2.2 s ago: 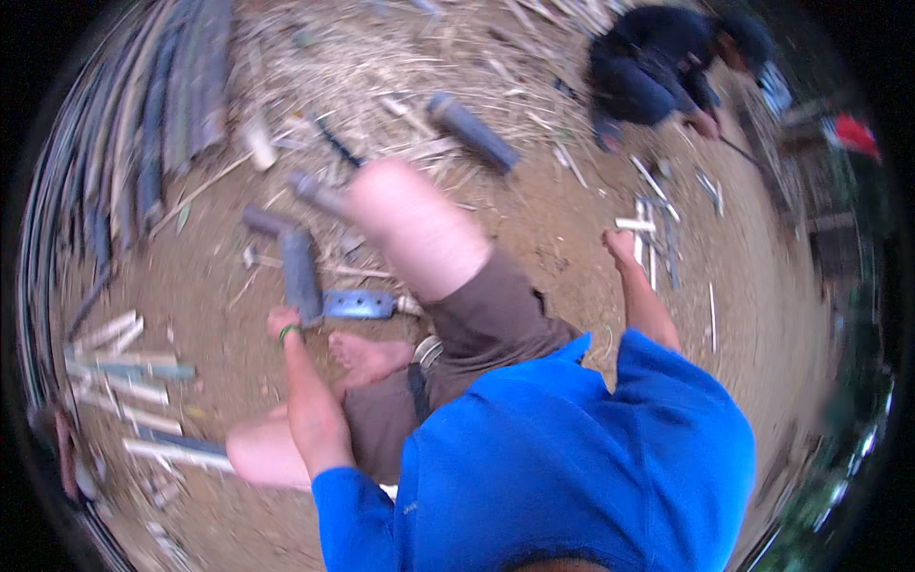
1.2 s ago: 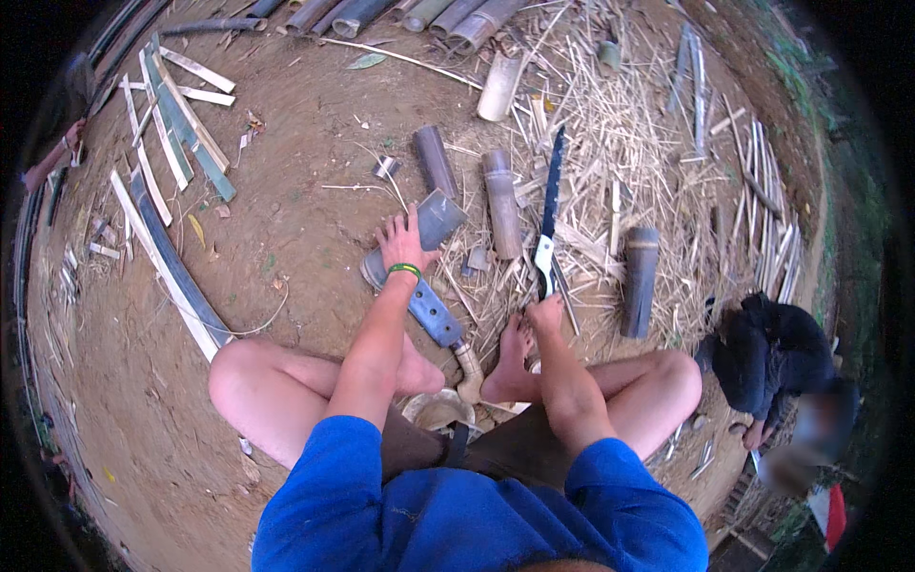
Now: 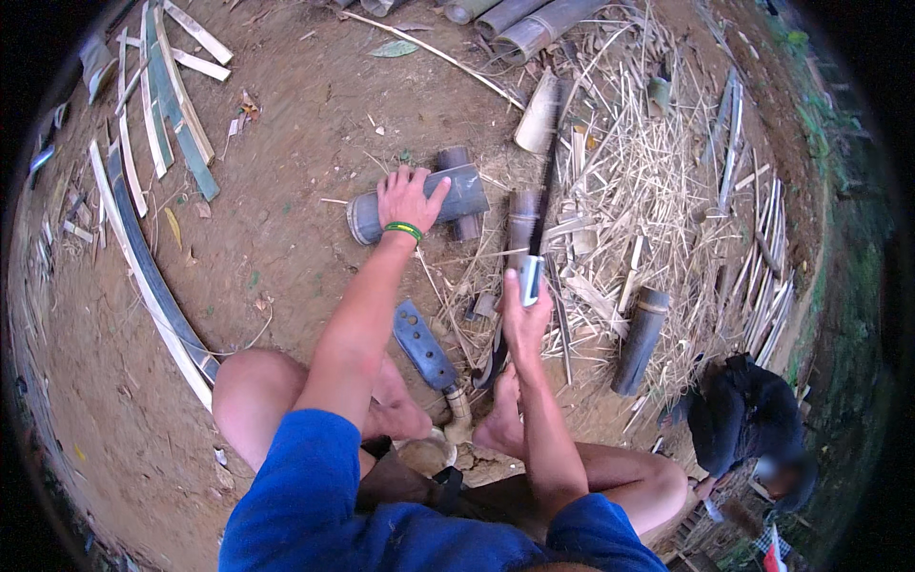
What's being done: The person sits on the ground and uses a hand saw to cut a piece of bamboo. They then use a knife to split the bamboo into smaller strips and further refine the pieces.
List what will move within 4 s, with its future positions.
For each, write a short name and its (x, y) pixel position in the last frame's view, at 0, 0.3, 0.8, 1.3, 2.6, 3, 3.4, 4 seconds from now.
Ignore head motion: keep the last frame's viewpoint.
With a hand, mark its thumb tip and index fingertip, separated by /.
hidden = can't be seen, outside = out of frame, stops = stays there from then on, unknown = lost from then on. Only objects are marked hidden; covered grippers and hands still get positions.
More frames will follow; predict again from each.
hand saw with white and black handle: (536, 246) (486, 250) (491, 260) (485, 236) (493, 253) (495, 246) (497, 266) (489, 211)
right hand: (509, 281)/(521, 269) (471, 273)/(487, 263) (481, 274)/(486, 274) (482, 260)/(491, 264) (482, 266)/(489, 276) (481, 261)/(492, 272) (482, 279)/(493, 279) (479, 239)/(488, 244)

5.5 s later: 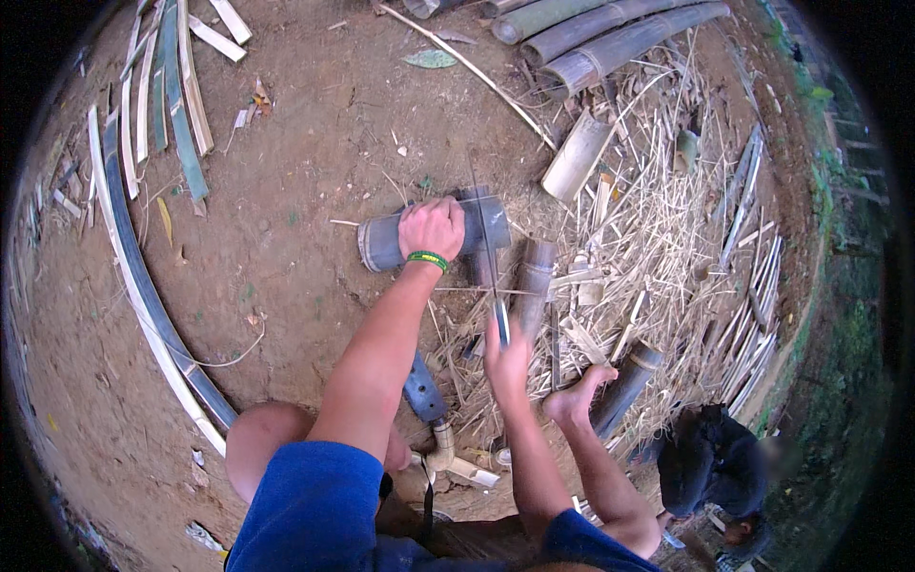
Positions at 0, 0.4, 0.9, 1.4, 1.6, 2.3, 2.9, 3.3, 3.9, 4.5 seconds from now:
hand saw with white and black handle: (496, 290) (499, 329) (502, 291) (498, 282) (500, 321) (498, 314) (484, 327) (486, 326) (493, 272) (488, 284)
right hand: (490, 314)/(498, 313) (488, 343)/(492, 347) (489, 323)/(498, 319) (491, 322)/(496, 323) (488, 343)/(493, 346) (489, 337)/(497, 339) (479, 337)/(488, 337) (476, 335)/(485, 334) (485, 304)/(492, 309) (481, 316)/(490, 319)

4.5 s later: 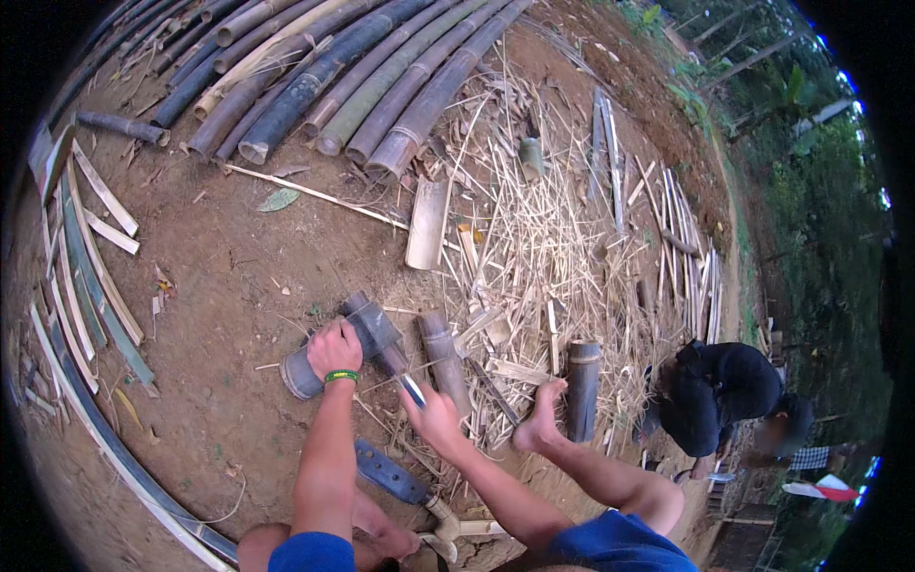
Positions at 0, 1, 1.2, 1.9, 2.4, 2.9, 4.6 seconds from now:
hand saw with white and black handle: (399, 370) (408, 398) (391, 351) (393, 360) (396, 372) (416, 398) (439, 428)
right hand: (405, 399)/(417, 397) (408, 411)/(418, 411) (396, 380)/(410, 377) (398, 389)/(412, 389) (403, 394)/(415, 392) (409, 405)/(420, 400) (428, 431)/(436, 432)

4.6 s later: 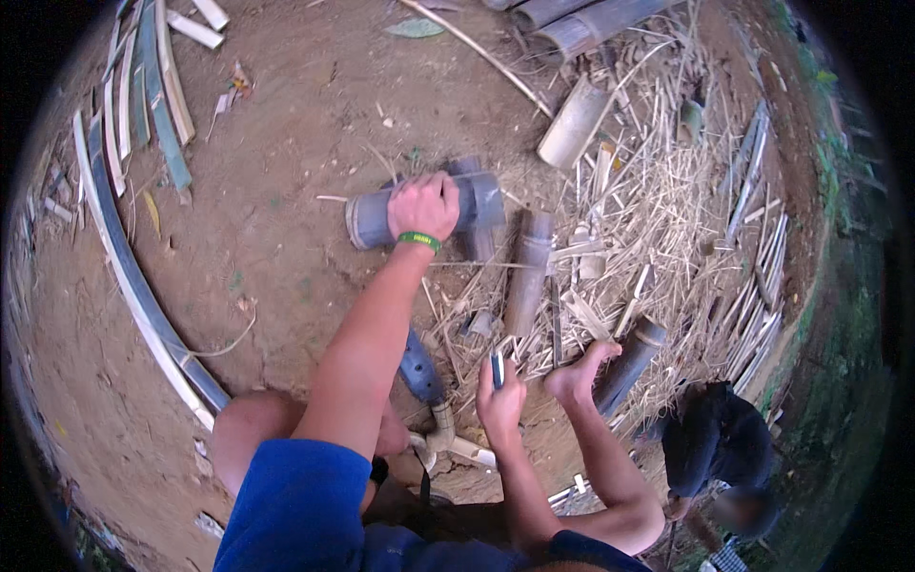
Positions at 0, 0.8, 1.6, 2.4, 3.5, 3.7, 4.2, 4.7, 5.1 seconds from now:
thick grey bamboo tube: (423, 210) (433, 209) (437, 199) (440, 211) stops
hand saw with white and black handle: (495, 337) (497, 266) (499, 235) (494, 287) (499, 282) (498, 307) (499, 311) (500, 239) (495, 229)
left hand: (446, 178)/(440, 184) (461, 178)/(456, 182) (454, 168)/(446, 176) (463, 182)/(454, 175) (459, 236)/(454, 172) (455, 237)/(450, 175) (452, 231)/(450, 174) (456, 223)/(450, 169) (450, 225)/(443, 169)
right hand: (483, 336)/(489, 340) (488, 299)/(495, 303) (491, 267)/(502, 272) (480, 304)/(491, 300) (488, 295)/(493, 306) (487, 318)/(491, 325) (485, 318)/(492, 323) (490, 275)/(496, 284) (481, 260)/(489, 274)

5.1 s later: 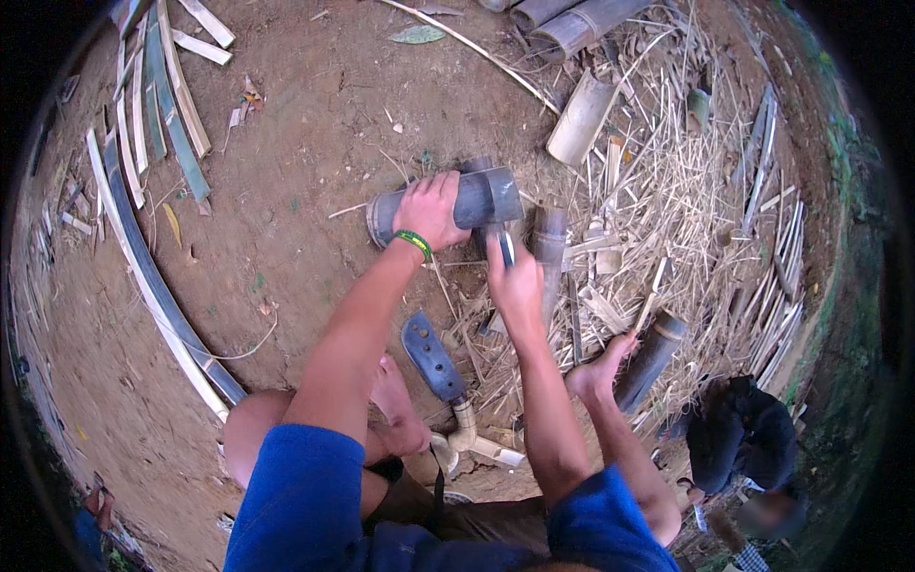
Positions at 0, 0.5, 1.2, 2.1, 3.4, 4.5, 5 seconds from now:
thick grey bamboo tube: (443, 207) (438, 209) (445, 238) (440, 201) (443, 204) (450, 220) (441, 221)
hand saw with white and black handle: (502, 226) (518, 326) (500, 300) (503, 248) (536, 294) (510, 251) (510, 285)
left hand: (458, 225)/(447, 170) (460, 229)/(449, 173) (460, 260)/(465, 201) (467, 227)/(450, 165) (474, 233)/(451, 173) (459, 186)/(445, 195) (455, 189)/(443, 195)
right hand: (489, 257)/(498, 270) (507, 330)/(516, 333) (493, 308)/(501, 320) (490, 258)/(499, 265) (525, 308)/(528, 317) (501, 272)/(511, 284) (503, 303)/(512, 312)

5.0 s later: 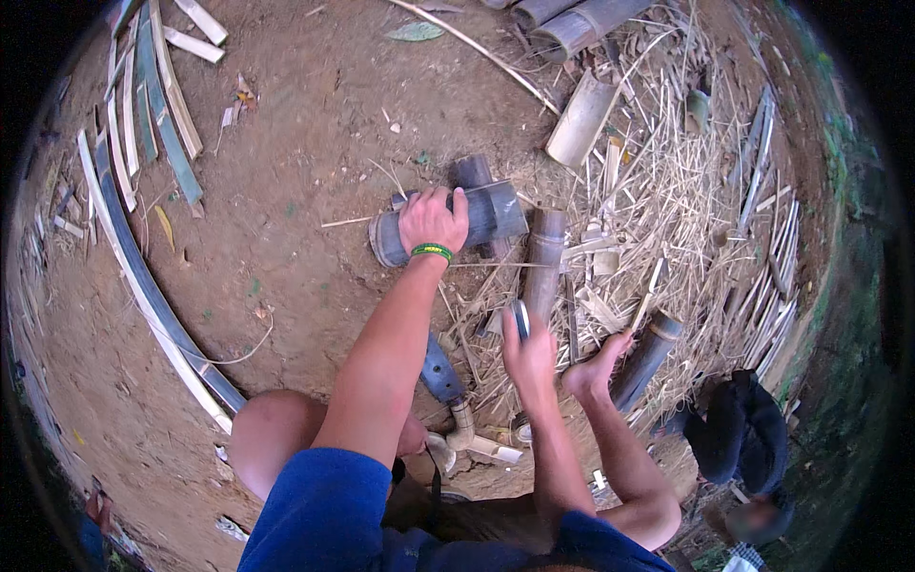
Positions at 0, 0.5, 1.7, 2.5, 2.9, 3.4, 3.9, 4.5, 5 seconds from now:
thick grey bamboo tube: (448, 223) (451, 226) (465, 224) (447, 221) (448, 220) (462, 224) (450, 216) (466, 217) (446, 215)
hand saw with white and black handle: (516, 290) (519, 298) (516, 235) (515, 277) (522, 313) (522, 266) (514, 259) (519, 238) (519, 289)
right hand: (509, 309)/(517, 317) (510, 306)/(518, 308) (506, 261)/(517, 273) (511, 302)/(521, 307) (515, 324)/(523, 334) (516, 285)/(524, 288) (510, 287)/(522, 294) (515, 270)/(527, 278) (514, 303)/(523, 306)

